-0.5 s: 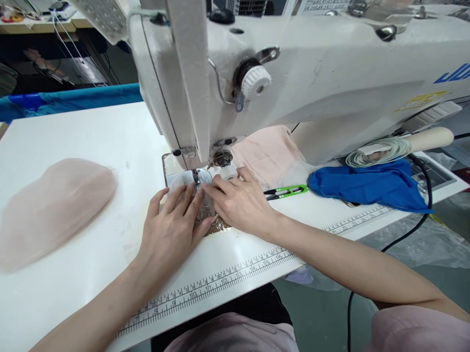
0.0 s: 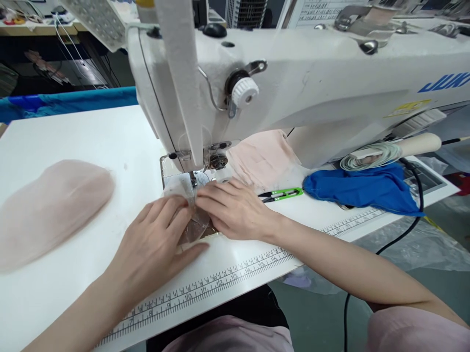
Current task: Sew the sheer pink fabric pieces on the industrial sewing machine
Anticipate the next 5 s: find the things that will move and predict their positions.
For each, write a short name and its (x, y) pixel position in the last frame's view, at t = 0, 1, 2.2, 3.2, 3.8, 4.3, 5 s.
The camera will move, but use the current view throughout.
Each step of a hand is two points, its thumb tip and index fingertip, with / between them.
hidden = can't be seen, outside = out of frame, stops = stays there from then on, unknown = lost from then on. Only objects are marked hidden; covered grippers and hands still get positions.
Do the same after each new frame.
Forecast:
sheer pink fabric piece: (194, 207) (195, 199) (195, 196) (193, 189) (195, 193) (195, 191) (194, 189)
left hand: (204, 239)/(195, 216) (202, 205)/(199, 198) (192, 228)/(204, 215) (188, 204)/(197, 193) (186, 213)/(200, 199) (185, 209)/(198, 195) (187, 204)/(198, 190)
right hand: (213, 207)/(198, 202) (212, 192)/(209, 198) (215, 208)/(212, 217) (210, 189)/(204, 195) (206, 198)/(201, 197) (203, 198)/(201, 194) (203, 194)/(201, 188)

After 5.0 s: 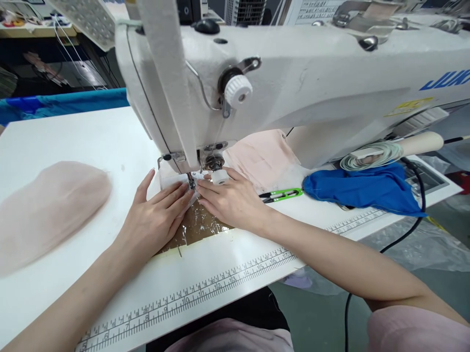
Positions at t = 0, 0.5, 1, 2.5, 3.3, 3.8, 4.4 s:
sheer pink fabric piece: (192, 191) (190, 198) (184, 200) (199, 196) stops
left hand: (185, 206)/(196, 192) (194, 223)/(185, 193) (170, 204)/(183, 190) (176, 212)/(198, 196) (181, 211)/(196, 193) stops
right hand: (201, 196)/(199, 190) (213, 190)/(203, 192) (199, 211)/(187, 211) (204, 197)/(200, 184) (201, 196)/(199, 178) (201, 197)/(201, 183) (202, 217)/(200, 202)

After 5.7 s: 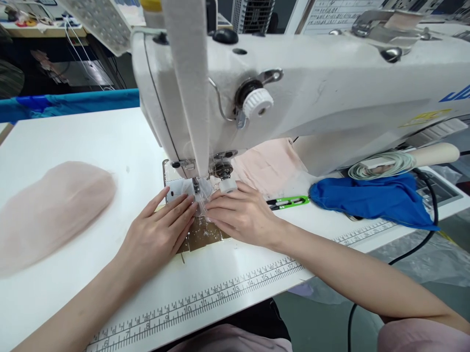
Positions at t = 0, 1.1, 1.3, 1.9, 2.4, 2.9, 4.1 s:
sheer pink fabric piece: (202, 198) (201, 194) (202, 192) (199, 191) (197, 189) (188, 191) hidden
left hand: (189, 221)/(201, 206) (191, 215)/(199, 199) (192, 217)/(200, 203) (191, 211)/(195, 193) (194, 212)/(192, 186) (194, 212)/(190, 184) unknown
right hand: (213, 211)/(207, 217) (211, 203)/(205, 207) (210, 206)/(203, 207) (205, 209)/(201, 203) (204, 206)/(201, 195) (207, 203)/(205, 193) (154, 308)/(128, 328)

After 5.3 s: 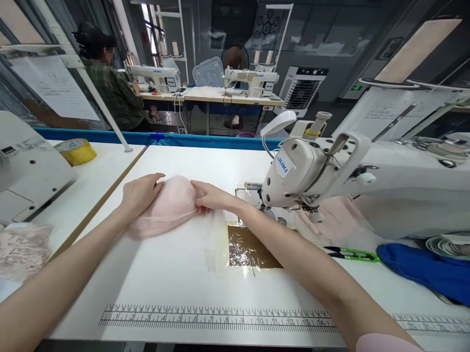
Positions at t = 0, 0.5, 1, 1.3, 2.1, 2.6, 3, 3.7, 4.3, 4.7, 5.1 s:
sheer pink fabric piece: (170, 203) (204, 202) hidden hidden hidden hidden hidden hidden hidden hidden hidden
sheer pink fabric piece: hidden (350, 210) (350, 210) (371, 224) (316, 304) (311, 275) (292, 264) (296, 263) (301, 264) (308, 273) (286, 268)
right hand: (200, 203)/(190, 184) (253, 232)/(232, 220) (385, 215)/(366, 211) (393, 262)/(384, 263) (317, 279)/(309, 280) (288, 238)/(296, 250) (284, 238)/(283, 242) (287, 240)/(281, 233) (292, 238)/(287, 238) (304, 253)/(300, 257) (282, 231)/(279, 236)

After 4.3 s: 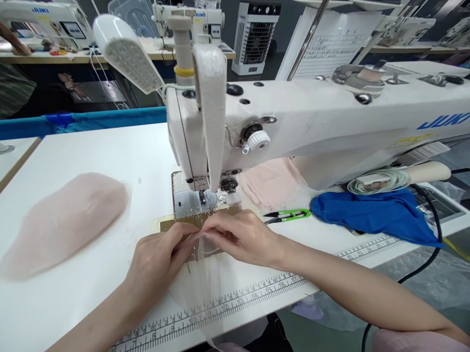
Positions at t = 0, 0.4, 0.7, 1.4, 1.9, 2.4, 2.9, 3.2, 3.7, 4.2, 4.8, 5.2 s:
sheer pink fabric piece: (203, 272) (206, 285) (209, 264) (217, 242) (217, 235) (217, 235) (215, 234) (215, 230) (218, 231) (215, 210) (210, 227) (210, 222)
left hand: (196, 234)/(197, 232) (201, 245)/(201, 250) (201, 232)/(198, 227) (202, 228)/(213, 218) (206, 229)/(210, 209) (207, 228)/(211, 208) (206, 226)/(209, 206) (204, 235)/(204, 214) (200, 235)/(197, 238) (207, 215)/(204, 224) (204, 244)/(207, 242) (199, 246)/(212, 233)
right hand: (209, 232)/(205, 232) (213, 252)/(216, 253) (212, 218)/(211, 224) (218, 213)/(216, 211) (216, 210)/(217, 207) (216, 209)/(216, 206) (216, 208)/(215, 204) (219, 212)/(221, 211) (229, 228)/(233, 231) (226, 202)/(227, 208) (225, 231)/(224, 237) (227, 230)/(218, 235)

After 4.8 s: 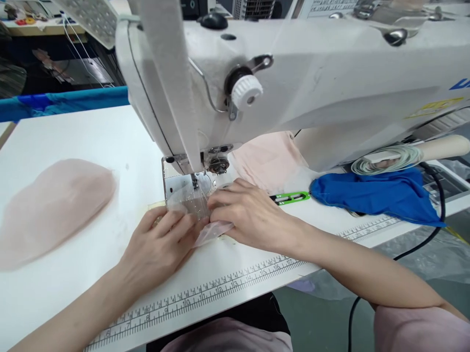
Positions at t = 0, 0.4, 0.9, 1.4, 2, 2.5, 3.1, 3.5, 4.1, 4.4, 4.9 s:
sheer pink fabric piece: (200, 213) (201, 209) (203, 204) (200, 198) (200, 191) (201, 202) (201, 199) (200, 193) (198, 195) (198, 192) (197, 190)
left hand: (194, 230)/(199, 228) (190, 233)/(204, 219) (188, 218)/(204, 204) (187, 209)/(200, 195) (191, 195)/(194, 201) (194, 216)/(201, 212) (191, 212)/(202, 204) (189, 202)/(199, 193) (190, 210)/(199, 199) (190, 208)/(200, 198) (190, 203)/(197, 194)
right hand: (218, 217)/(217, 223) (220, 215)/(210, 221) (213, 201)/(210, 207) (209, 194)/(205, 195) (203, 185)/(207, 187) (212, 201)/(210, 208) (211, 199)/(210, 205) (208, 191)/(207, 196) (209, 194)/(206, 201) (210, 190)/(206, 198) (209, 188)/(207, 195)

